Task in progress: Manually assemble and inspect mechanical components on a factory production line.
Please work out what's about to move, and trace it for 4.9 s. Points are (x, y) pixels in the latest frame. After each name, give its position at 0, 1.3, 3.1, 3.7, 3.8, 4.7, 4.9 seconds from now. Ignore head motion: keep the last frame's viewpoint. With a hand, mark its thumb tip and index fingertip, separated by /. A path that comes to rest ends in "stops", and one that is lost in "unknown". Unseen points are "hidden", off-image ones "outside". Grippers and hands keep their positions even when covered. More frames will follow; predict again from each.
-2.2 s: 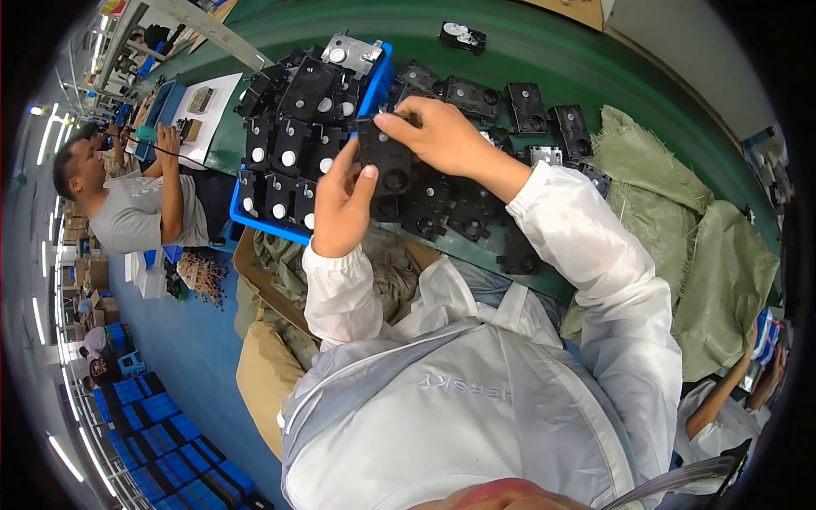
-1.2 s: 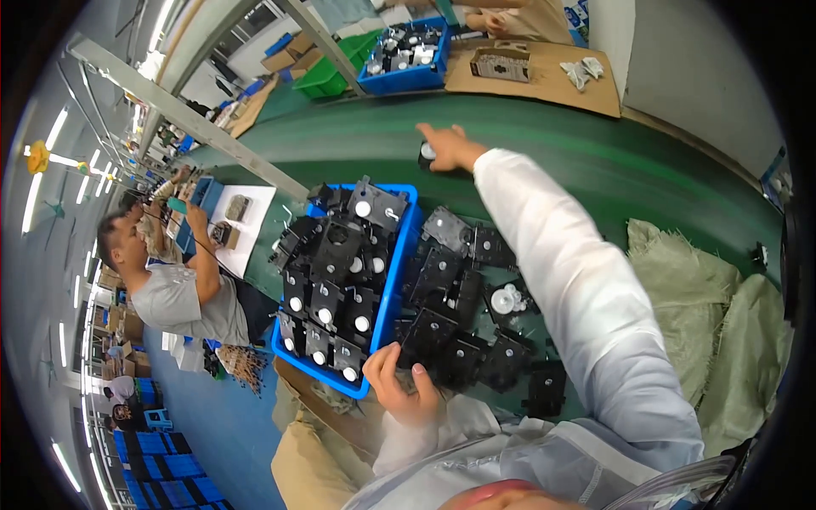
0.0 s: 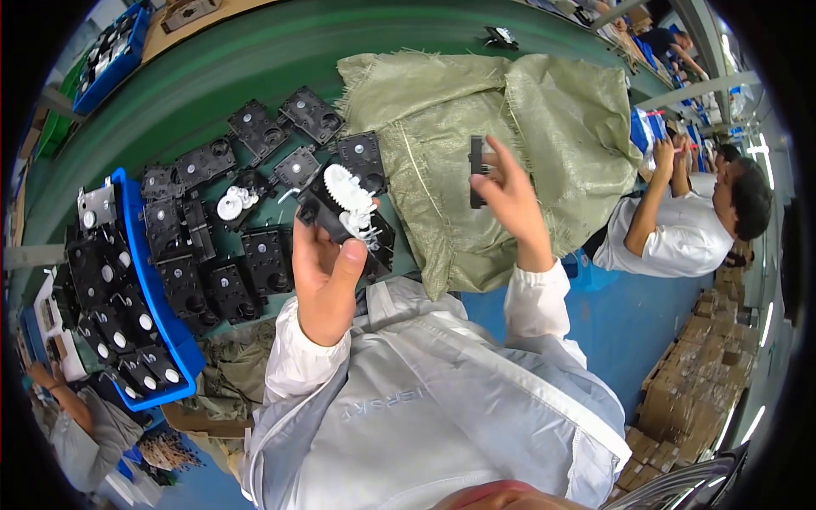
black mechanism with white gears: (342, 210) (299, 184) (381, 195) (134, 154) (131, 168) (151, 187) (151, 187)
black plastic cover: (478, 172) (367, 177) (407, 180) (147, 149) (141, 166) (152, 190) (152, 190)
black mechanism with white gears: (501, 38) (501, 38) (501, 38) (501, 38) (501, 38) (259, 58) (220, 73)
left hand: (359, 241)/(334, 188) (336, 212)/(280, 166) (391, 244)/(357, 196) (292, 263)/(276, 238) (287, 267)/(274, 245) (271, 268)/(265, 251) (270, 265)/(263, 246)
right hand: (468, 186)/(481, 151) (384, 197)/(364, 134) (421, 144)/(364, 142) (133, 104)/(145, 119) (125, 120)/(136, 134) (271, 72)/(223, 71) (234, 85)/(192, 67)

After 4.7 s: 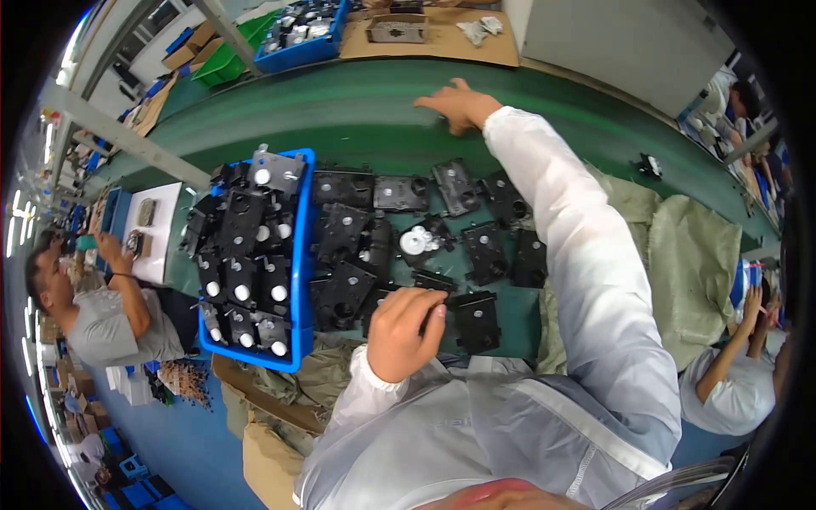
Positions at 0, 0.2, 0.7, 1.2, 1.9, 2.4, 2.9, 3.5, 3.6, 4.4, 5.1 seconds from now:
black mechanism with white gears: (448, 127) (440, 125) (504, 299) (494, 303) (501, 319) (507, 322) (506, 324) (521, 325) (523, 325) (510, 303) (508, 296)
black plastic cover: hidden hidden hidden hidden hidden (640, 329) (637, 344) (629, 309) (621, 310) (601, 285) (532, 299)
black mechanism with white gears: (649, 166) (649, 166) (649, 166) (601, 156) (567, 199) stops
left hand: (435, 311)/(438, 297) (438, 310)/(441, 293) (501, 316)/(495, 259) (501, 335)/(487, 271) (511, 351)/(502, 286) (520, 359)/(515, 292) (518, 361)/(515, 295) (527, 357)/(529, 294) (527, 359)/(531, 296) (524, 330)/(513, 265) (523, 303)/(513, 255)
right hand: (461, 130)/(418, 108) (430, 129)/(397, 93) (501, 335)/(496, 253) (611, 155)/(593, 126) (587, 211)/(566, 177) (652, 330)/(655, 310) (640, 360)/(644, 328) (630, 338)/(643, 329) (626, 334)/(637, 324) (616, 295)/(616, 243) (563, 298)/(539, 255)

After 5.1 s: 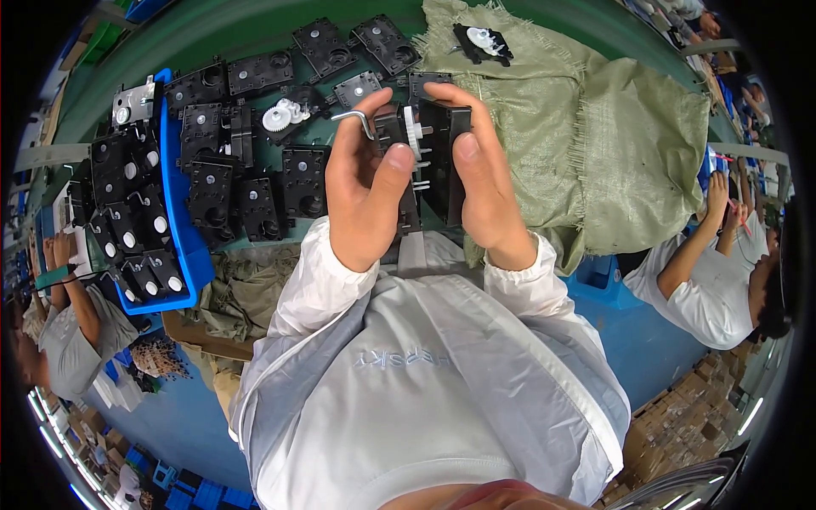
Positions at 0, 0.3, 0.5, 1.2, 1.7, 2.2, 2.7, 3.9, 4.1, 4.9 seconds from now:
black mechanism with white gears: (402, 153) (407, 148) (411, 149) (471, 188) (476, 193) (484, 202) (445, 188) (430, 187) stops
black plastic cover: (445, 159) (445, 160) (447, 161) (497, 197) (495, 201) (499, 205) (450, 192) (430, 190) stops
black plastic cover: hidden hidden hidden hidden hidden hidden hidden (610, 174) (610, 175) (610, 126)
left hand: (409, 151)/(389, 94) (417, 151)/(395, 97) (425, 154)/(403, 101) (491, 224)/(455, 160) (490, 240)/(459, 164) (473, 238)/(463, 197) (439, 226)/(429, 189) (591, 207)/(594, 201) (591, 207)/(592, 198) (441, 39)/(427, 31)
right hand: (464, 134)/(428, 91) (458, 135)/(423, 94) (458, 135)/(426, 94) (507, 195)/(492, 146) (509, 183)/(499, 127) (522, 164)/(489, 162) (471, 153)/(453, 157) (652, 207)/(658, 197) (652, 213)/(661, 202) (586, 149)/(606, 98)

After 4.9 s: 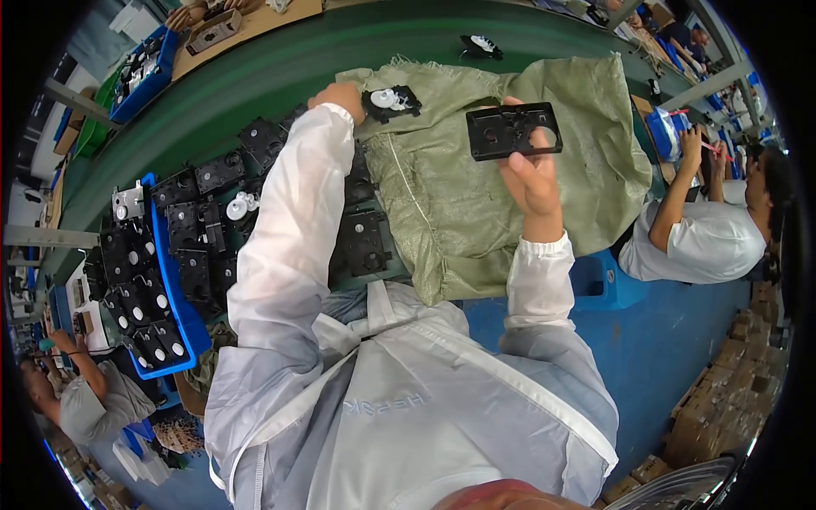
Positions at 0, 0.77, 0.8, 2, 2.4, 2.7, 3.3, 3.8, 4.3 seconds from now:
black mechanism with white gears: (391, 102) (386, 62) (385, 63) (360, 129) (363, 125) (363, 128) (359, 129) (369, 134) (382, 128)
black plastic cover: (513, 130) (495, 119) (490, 115) (395, 118) (393, 117) (393, 118) (388, 120) (397, 124) (399, 121)
left hand: (361, 107)/(351, 103) (372, 54)/(363, 56) (371, 50)/(363, 55) (322, 81)/(340, 95) (327, 83)/(341, 92) (328, 84)/(336, 91) (329, 91)/(335, 94) (336, 100)/(340, 106) (360, 84)/(358, 99)
right hand: (494, 162)/(503, 106) (486, 143)/(505, 91) (486, 143)/(503, 90) (404, 136)/(402, 69) (403, 131)/(400, 69) (400, 128)/(394, 71) (405, 112)/(383, 74) (410, 114)/(387, 81) (380, 155)/(386, 80)

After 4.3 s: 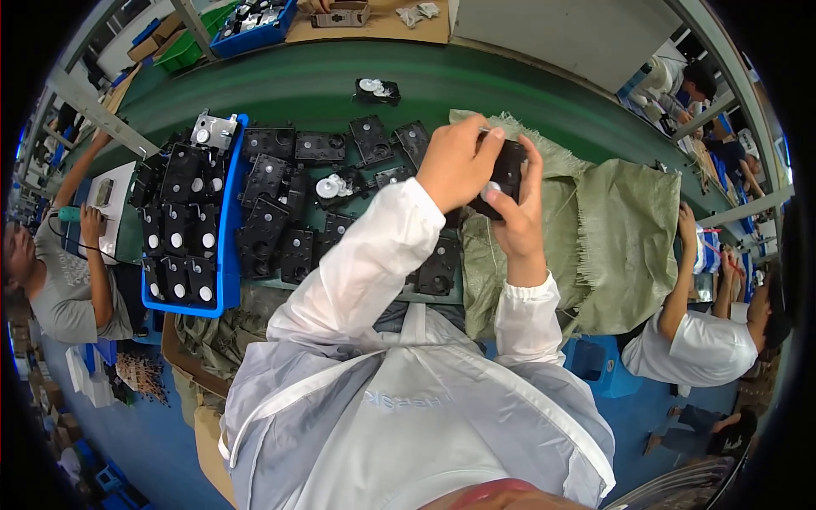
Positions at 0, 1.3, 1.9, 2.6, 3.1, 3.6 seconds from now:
black mechanism with white gears: (497, 176) (577, 237) (532, 209) (527, 211) (521, 211) (521, 166)
black plastic cover: (513, 176) (587, 248) (546, 223) (549, 222) (543, 223) (540, 181)
black mechanism with white gears: (376, 91) (533, 200) hidden hidden hidden hidden
left hand: (494, 133)/(483, 143) (514, 190)/(530, 170) (531, 223)/(535, 170) (530, 216)/(527, 172) (524, 214)/(521, 174) (529, 158)/(523, 124)
right hand: (489, 197)/(513, 138) (550, 250)/(603, 224) (531, 233)/(561, 185) (545, 235)/(557, 184) (541, 237)/(551, 184) (537, 186)/(543, 132)

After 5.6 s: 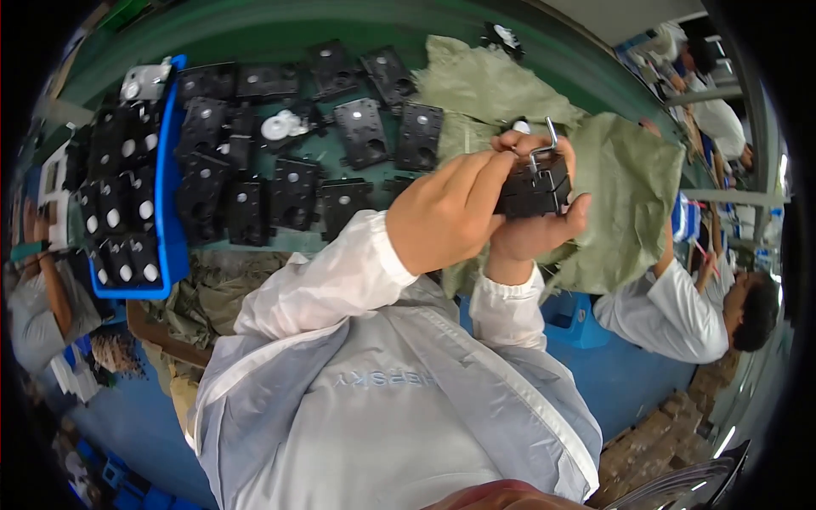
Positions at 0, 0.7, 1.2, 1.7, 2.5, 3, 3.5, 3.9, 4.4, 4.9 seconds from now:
black mechanism with white gears: (530, 182) (262, 64) (285, 85) stops
black plastic cover: (538, 195) (268, 77) (285, 88) stops
black mechanism with white gears: (502, 40) (502, 40) (502, 40) (408, 9) (487, 193) (483, 205) (476, 198) (478, 190) (435, 158) (448, 156)
black plastic cover: hidden hidden hidden hidden hidden (584, 209) (597, 205) (547, 202) (545, 181) (504, 151)
left hand: (491, 212)/(504, 159) (371, 197)/(360, 177) (348, 187)/(344, 167) (357, 157)/(354, 135) (490, 233)/(494, 184) (480, 244)/(483, 202) (475, 233)/(476, 193) (480, 222)/(483, 187) (439, 186)/(447, 151) (455, 188)/(453, 153)
right hand: (582, 202)/(554, 141) (246, 64)/(253, 53) (339, 28)/outside (412, 32)/outside (548, 211)/(551, 179) (584, 230)/(590, 204) (608, 199)/(606, 182) (592, 207)/(553, 151) (512, 205)/(549, 158) (530, 184)/(535, 149)

